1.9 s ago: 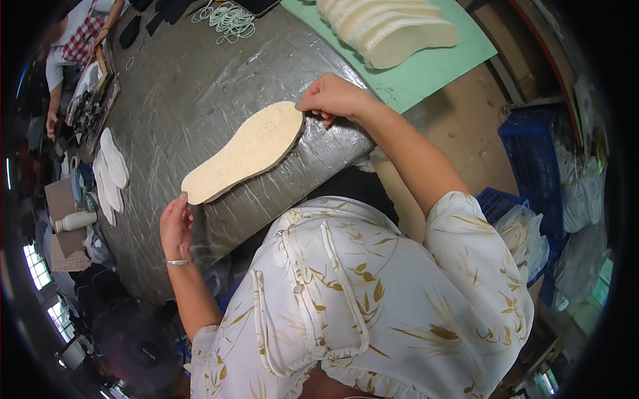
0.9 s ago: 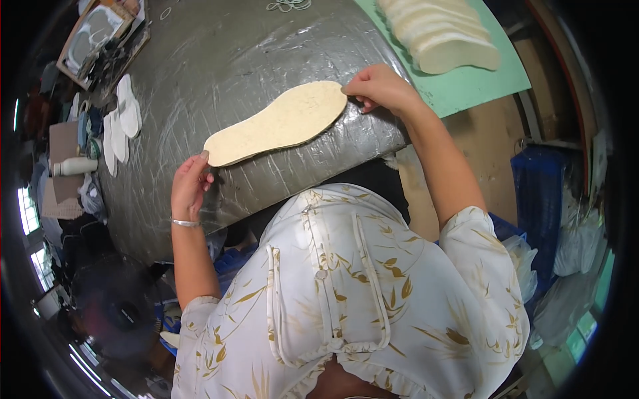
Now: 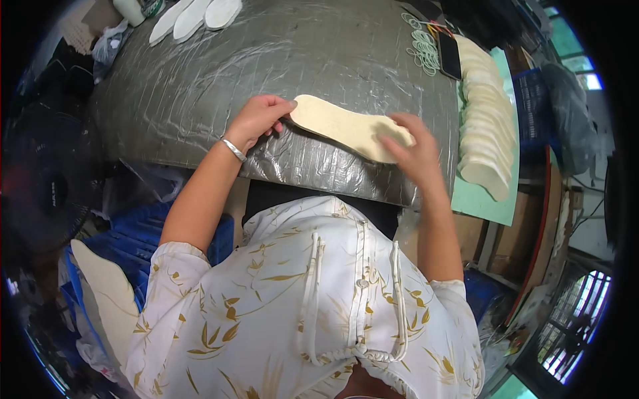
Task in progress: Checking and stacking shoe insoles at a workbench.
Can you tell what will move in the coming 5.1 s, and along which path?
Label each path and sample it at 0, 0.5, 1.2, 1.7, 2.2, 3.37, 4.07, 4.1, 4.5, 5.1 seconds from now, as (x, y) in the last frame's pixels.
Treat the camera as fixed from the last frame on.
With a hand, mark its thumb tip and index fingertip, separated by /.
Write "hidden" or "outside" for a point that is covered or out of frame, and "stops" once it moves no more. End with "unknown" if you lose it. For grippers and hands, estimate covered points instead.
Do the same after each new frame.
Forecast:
cream insole with white fleece lining: (351, 130) (354, 125) (348, 126) (348, 115) (349, 110) (338, 104) (344, 114) (346, 113) (342, 106) (353, 98)
left hand: (294, 104)/(293, 112) (283, 104)/(281, 101) (292, 114)/(294, 119) (298, 108)/(298, 109) (305, 100)/(308, 101) (312, 90)/(316, 93) (310, 80)/(314, 61) (311, 80)/(312, 57) (348, 100)/(339, 58) (340, 88)/(326, 42)
right hand: (382, 141)/(393, 121) (317, 132)/(323, 92) (312, 137)/(315, 99) (325, 133)/(332, 85) (330, 131)/(340, 81) (328, 126)/(333, 76) (332, 107)/(346, 62) (333, 104)/(349, 59) (361, 71)/(365, 47) (372, 64)/(353, 60)

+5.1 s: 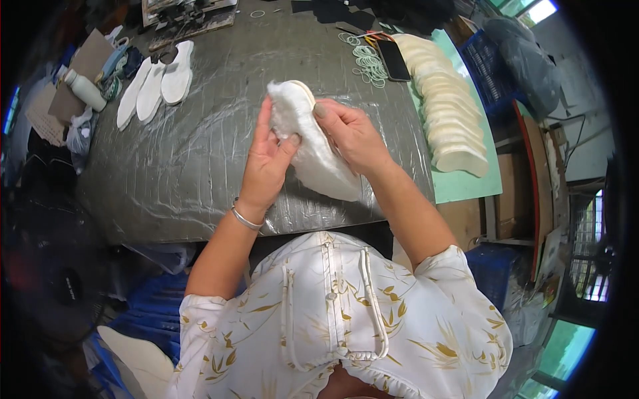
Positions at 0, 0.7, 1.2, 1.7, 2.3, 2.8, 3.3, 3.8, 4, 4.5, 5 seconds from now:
cream insole with white fleece lining: (312, 145) (299, 139) (293, 135) (296, 142) (328, 161) (328, 160) (341, 157) (349, 160) (350, 159) (349, 158) (345, 158)
left hand: (297, 139)/(273, 98) (289, 140)/(270, 106) (269, 135)/(262, 112) (257, 135)/(259, 115) (306, 163)/(310, 150) (319, 160)/(322, 150) (337, 161)/(339, 151) (350, 160)/(355, 151) (350, 160)/(355, 150) (354, 159)/(358, 149) (355, 157)/(357, 146)
right hand: (318, 109)/(301, 109) (316, 132)/(316, 122) (315, 151)/(321, 134) (324, 152)/(325, 143) (360, 154)/(357, 143) (347, 160)/(350, 150) (375, 167)/(377, 148) (377, 167)/(381, 160) (379, 166)/(383, 161) (380, 167)/(383, 160) (380, 173)/(382, 162)

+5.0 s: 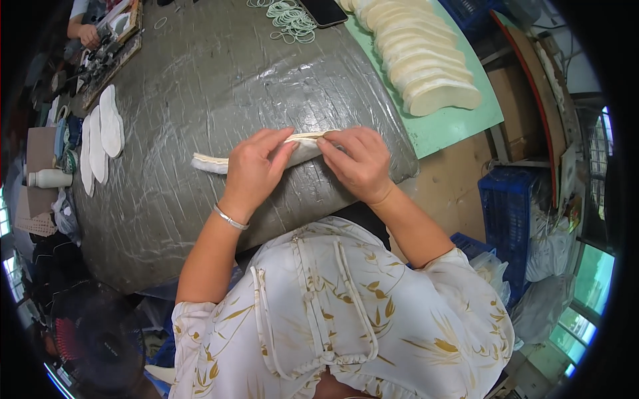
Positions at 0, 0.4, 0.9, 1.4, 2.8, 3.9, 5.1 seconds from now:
cream insole with white fleece lining: (280, 153) (280, 154) (290, 149) (298, 149) (294, 151) (311, 108) (281, 102)
left hand: (292, 146)/(291, 131) (290, 150)/(296, 139) (292, 146)/(293, 138) (283, 144)/(286, 136) (271, 133)/(272, 123) (242, 99)/(245, 70) (248, 95)/(245, 79)
right hand: (329, 154)/(325, 143) (326, 144)/(329, 140) (348, 136)/(345, 107) (343, 137)/(343, 124) (336, 121)/(344, 114) (350, 84)/(350, 60) (301, 87)/(306, 67)

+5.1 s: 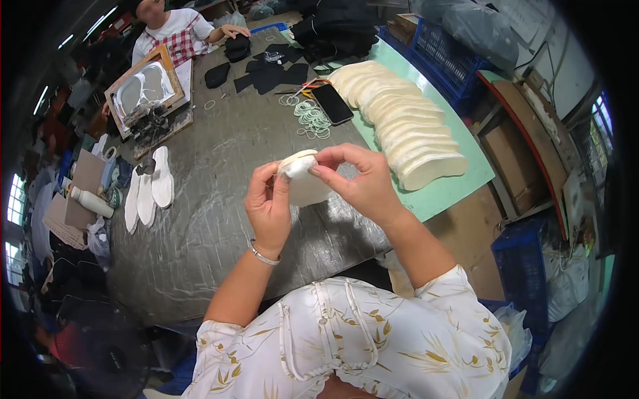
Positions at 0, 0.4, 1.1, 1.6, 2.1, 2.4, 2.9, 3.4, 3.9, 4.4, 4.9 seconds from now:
cream insole with white fleece lining: (305, 182) (299, 178) (310, 184) (314, 192) (307, 188) (308, 194) (314, 200) (320, 209) (326, 220) stops
left hand: (285, 176)/(284, 166) (278, 168)/(275, 162) (289, 170)/(286, 161) (297, 177)/(296, 163) (277, 187)/(277, 169) (268, 182)/(275, 174) (251, 188)/(259, 180) (264, 197)/(267, 185) (299, 224)/(302, 213) (327, 227)/(326, 214) (335, 224)/(334, 215)
right hand: (316, 173)/(318, 161) (315, 167)/(315, 164) (322, 162)/(322, 156) (319, 166)/(315, 157) (316, 187)/(316, 172) (329, 181)/(320, 168) (324, 212)/(329, 188) (317, 211)/(320, 204) (357, 209)/(355, 200) (344, 224)/(344, 213) (352, 223)/(352, 213)

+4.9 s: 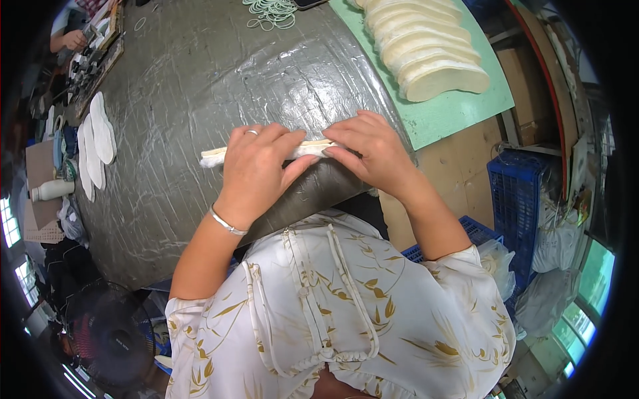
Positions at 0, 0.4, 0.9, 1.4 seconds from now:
cream insole with white fleece lining: (295, 151) (294, 150) (299, 152) (310, 146)
left hand: (304, 156)/(302, 142) (307, 152)/(306, 145) (306, 152)/(305, 147) (277, 148)/(273, 127)
right hand: (331, 152)/(329, 137) (353, 142)/(346, 131) (360, 137)/(353, 130) (371, 132)/(367, 126)

